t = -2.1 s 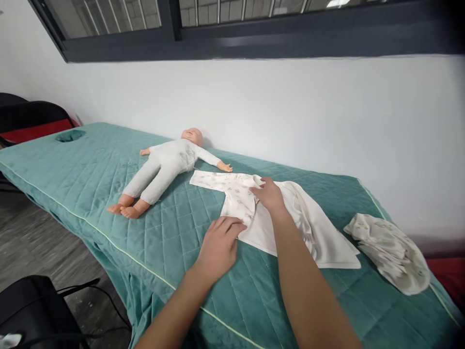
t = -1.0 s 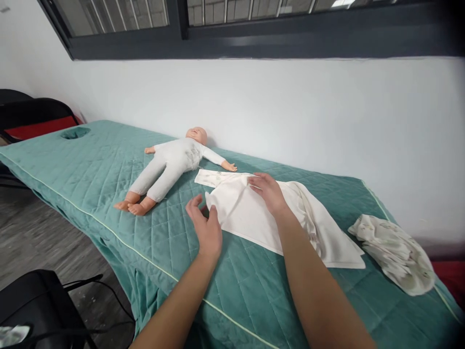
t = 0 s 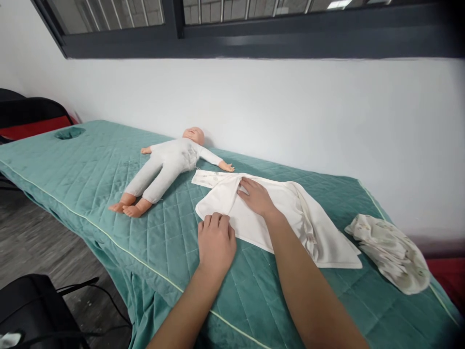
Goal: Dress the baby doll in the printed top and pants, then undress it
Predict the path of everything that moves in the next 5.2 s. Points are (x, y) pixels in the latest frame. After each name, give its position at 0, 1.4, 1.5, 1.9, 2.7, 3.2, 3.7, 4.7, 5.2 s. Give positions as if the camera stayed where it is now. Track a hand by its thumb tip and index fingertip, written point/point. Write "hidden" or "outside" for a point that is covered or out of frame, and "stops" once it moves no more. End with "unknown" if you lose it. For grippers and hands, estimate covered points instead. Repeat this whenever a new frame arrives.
white printed baby top: (278, 211) (270, 218) (275, 219) (265, 215) (262, 213) (261, 213) (261, 213) (262, 214) (276, 216)
left hand: (227, 226)/(230, 221) (246, 234)/(246, 237) (249, 232)/(250, 234) (295, 210)/(297, 202) (312, 211)/(309, 201) (302, 205)/(303, 193) (303, 208)/(299, 201) (307, 211)/(300, 200) unknown
right hand: (239, 190)/(238, 181) (299, 197)/(293, 190) (316, 198)/(312, 193) (322, 221)/(327, 228) (349, 205)/(345, 207) (347, 218)/(355, 215) (358, 217)/(359, 209) (322, 206)/(321, 205) (322, 211)/(308, 202)

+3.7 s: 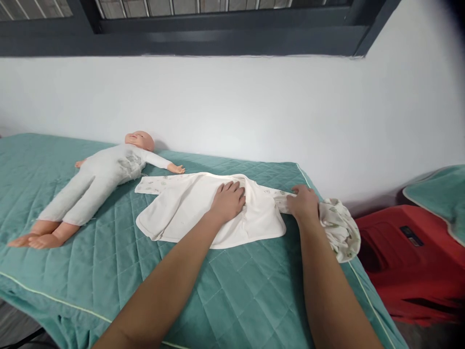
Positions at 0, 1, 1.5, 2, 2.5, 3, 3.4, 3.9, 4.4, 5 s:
right hand: (292, 195)/(293, 188) (260, 191)/(262, 190) (243, 197)/(236, 190) (252, 198)/(248, 192) (250, 190)/(246, 187) (255, 187)/(257, 182) (258, 190)/(263, 183) (256, 193)/(261, 186) (257, 194)/(260, 187) (262, 192)/(259, 186)

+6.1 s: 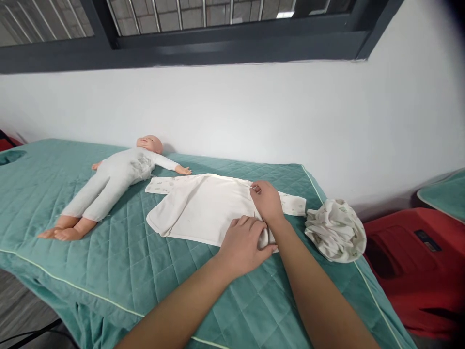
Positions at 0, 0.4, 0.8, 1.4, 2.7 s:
left hand: (275, 246)/(267, 232) (260, 237)/(264, 231) (254, 226)/(254, 218) (208, 195)/(208, 187) (203, 183)/(203, 180)
right hand: (254, 188)/(250, 188) (256, 187)/(254, 186) (261, 186)/(259, 187) (216, 195)/(224, 185) (232, 192)/(233, 181)

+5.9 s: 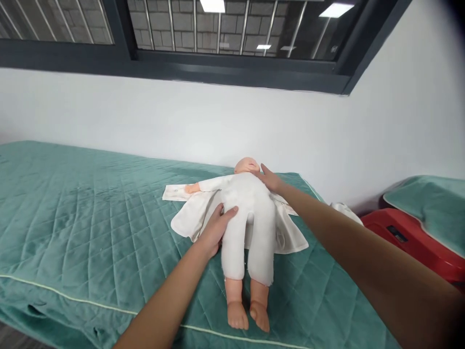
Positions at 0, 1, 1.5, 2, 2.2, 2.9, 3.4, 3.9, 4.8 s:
white printed baby top: (217, 213) (215, 219) (221, 221) (222, 220) (221, 220) (219, 220) (219, 219) (220, 217) (219, 190)
baby doll: (248, 204) (248, 204) (255, 204) (254, 203) (254, 203) (253, 205) (252, 204) (250, 199) (239, 200)
left hand: (238, 207)/(236, 203) (201, 194)/(204, 195) (190, 193)/(193, 191) (204, 194)/(206, 196) (210, 193)/(211, 196) (202, 192)/(200, 197) (207, 191)/(203, 199) (225, 176)/(226, 183) (241, 190)/(243, 188)
right hand: (250, 170)/(263, 164) (207, 186)/(210, 181) (209, 193)/(217, 190) (210, 192)/(215, 189) (212, 191)/(214, 189) (275, 188)/(274, 194) (273, 187)/(273, 192) (271, 185)/(271, 189) (253, 186)/(252, 190)

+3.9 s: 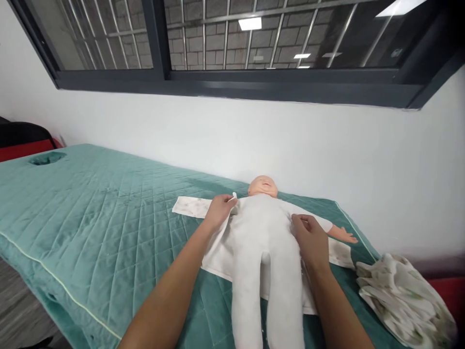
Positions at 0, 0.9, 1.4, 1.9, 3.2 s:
white printed baby top: (225, 244) (228, 213) (239, 224) (242, 230) (232, 222)
baby doll: (264, 229) (251, 227) (249, 230) (249, 233) (237, 231)
left hand: (238, 197)/(238, 204) (253, 218)/(257, 215) (233, 262)/(237, 239) (247, 264)/(248, 266) (300, 231)/(303, 228)
right hand: (293, 216)/(293, 220) (269, 214)/(268, 218) (272, 217)/(270, 219) (272, 217)/(269, 217) (255, 223)/(253, 209)

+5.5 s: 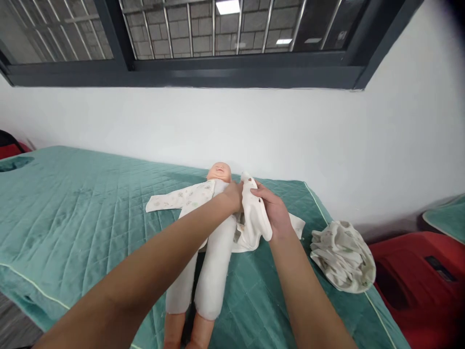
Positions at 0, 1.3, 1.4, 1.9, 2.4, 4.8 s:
white printed baby top: (218, 204) (213, 213) (213, 214) (208, 212) (213, 213) (220, 206)
left hand: (247, 204)/(249, 199) (219, 182)/(217, 184) (218, 183)/(216, 182) (186, 203)/(190, 199) (179, 243)/(184, 230) unknown
right hand: (250, 190)/(245, 181) (218, 201)/(216, 194) (222, 197)/(221, 189) (216, 210)/(220, 194) (238, 246)/(242, 233) (253, 196)/(240, 193)

